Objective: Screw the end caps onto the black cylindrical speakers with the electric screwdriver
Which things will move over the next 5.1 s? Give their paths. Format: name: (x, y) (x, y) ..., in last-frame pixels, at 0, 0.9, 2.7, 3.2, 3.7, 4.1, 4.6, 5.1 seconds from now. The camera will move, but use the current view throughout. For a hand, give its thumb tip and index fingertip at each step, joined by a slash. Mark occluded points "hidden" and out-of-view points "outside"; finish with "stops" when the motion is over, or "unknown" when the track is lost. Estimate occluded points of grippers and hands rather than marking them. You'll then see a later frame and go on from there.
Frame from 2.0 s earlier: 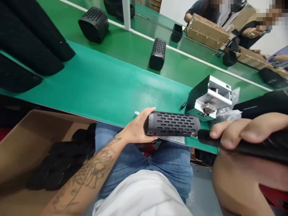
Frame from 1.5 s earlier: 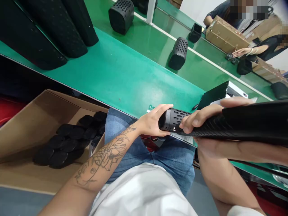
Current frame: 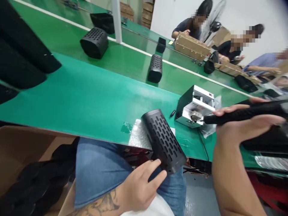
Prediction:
black perforated speaker: (163, 141) (157, 130) (162, 133) (163, 131) (165, 132) (166, 131) (165, 133) (163, 134)
black electric screwdriver: (248, 113) (244, 154) (243, 114) (230, 158) (209, 154) (210, 153) (248, 108) (253, 116)
left hand: (153, 184)/(165, 173) (164, 144)/(163, 120) (160, 146)/(165, 119) (159, 145)/(163, 120) (160, 145)/(163, 120) (161, 145)/(163, 120) (162, 147)/(165, 121) (151, 146)/(154, 122)
right hand: outside/(251, 101) (286, 159)/(259, 133) (271, 118)/(238, 105) (241, 174)/(218, 135) (251, 193)/(193, 138) (207, 167)/(185, 138) outside/(247, 100) outside/(250, 103)

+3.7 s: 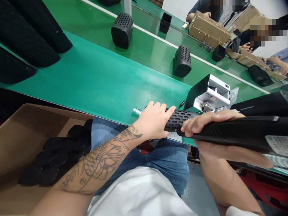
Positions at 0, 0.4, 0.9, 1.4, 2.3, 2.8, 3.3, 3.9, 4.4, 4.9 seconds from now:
black perforated speaker: (173, 121) (173, 120) (172, 122) (171, 122) (169, 122) (169, 122) (169, 122) (169, 122) (166, 119) (166, 116)
black perforated speaker: (182, 61) (182, 61) (182, 61) (182, 61) (180, 56) (179, 55) (128, 81) (124, 81) stops
black electric screwdriver: (238, 132) (237, 132) (275, 98) (278, 107) hidden hidden (227, 141) (197, 130) (184, 133) hidden
left hand: (168, 131)/(173, 108) (169, 131)/(173, 108) (170, 133)/(175, 109) (161, 130)/(166, 108) unknown
right hand: outside/(216, 119) (234, 144)/(205, 119) outside/(275, 89) outside/(277, 93) unknown

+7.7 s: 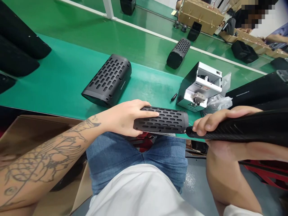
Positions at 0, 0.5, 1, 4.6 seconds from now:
black perforated speaker: (161, 120) (162, 120) (161, 120) (155, 117)
black electric screwdriver: (243, 128) (224, 132) (256, 100) (245, 96)
left hand: (141, 129)/(158, 115) (141, 129)/(159, 115) (141, 129)/(158, 114) (144, 125)/(140, 98)

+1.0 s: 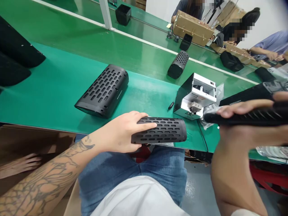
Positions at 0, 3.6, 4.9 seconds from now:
black perforated speaker: (159, 130) (152, 128) (156, 121)
black electric screwdriver: (250, 116) (238, 106) (211, 132)
white and black screw feeder box: (196, 97) (196, 97) (187, 94)
left hand: (138, 141)/(156, 125) (142, 136)/(137, 109) (195, 94)/(209, 77)
right hand: outside/(261, 103) (284, 99)/(258, 91) (229, 130)/(216, 126)

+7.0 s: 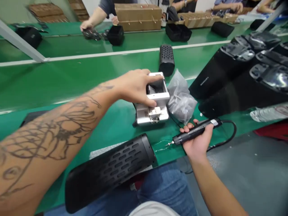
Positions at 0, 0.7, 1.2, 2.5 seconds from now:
black electric screwdriver: (196, 131) (197, 138) (199, 140) (196, 137)
white and black screw feeder box: (152, 99) (144, 93) stops
left hand: (155, 105)/(163, 79) (147, 81)/(150, 68) (145, 79)/(151, 78) (148, 83)/(152, 79)
right hand: (214, 123)/(196, 123) (216, 133)/(197, 129) (218, 135)/(196, 130) (204, 135)/(191, 129)

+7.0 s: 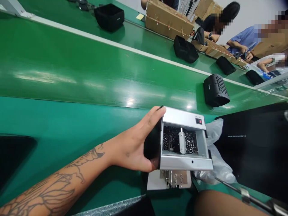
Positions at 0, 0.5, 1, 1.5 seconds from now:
black perforated speaker: (130, 209) (130, 209) outside outside
white and black screw feeder box: (180, 149) (173, 150) stops
left hand: (156, 167)/(162, 109) (104, 191)/(122, 137) outside outside

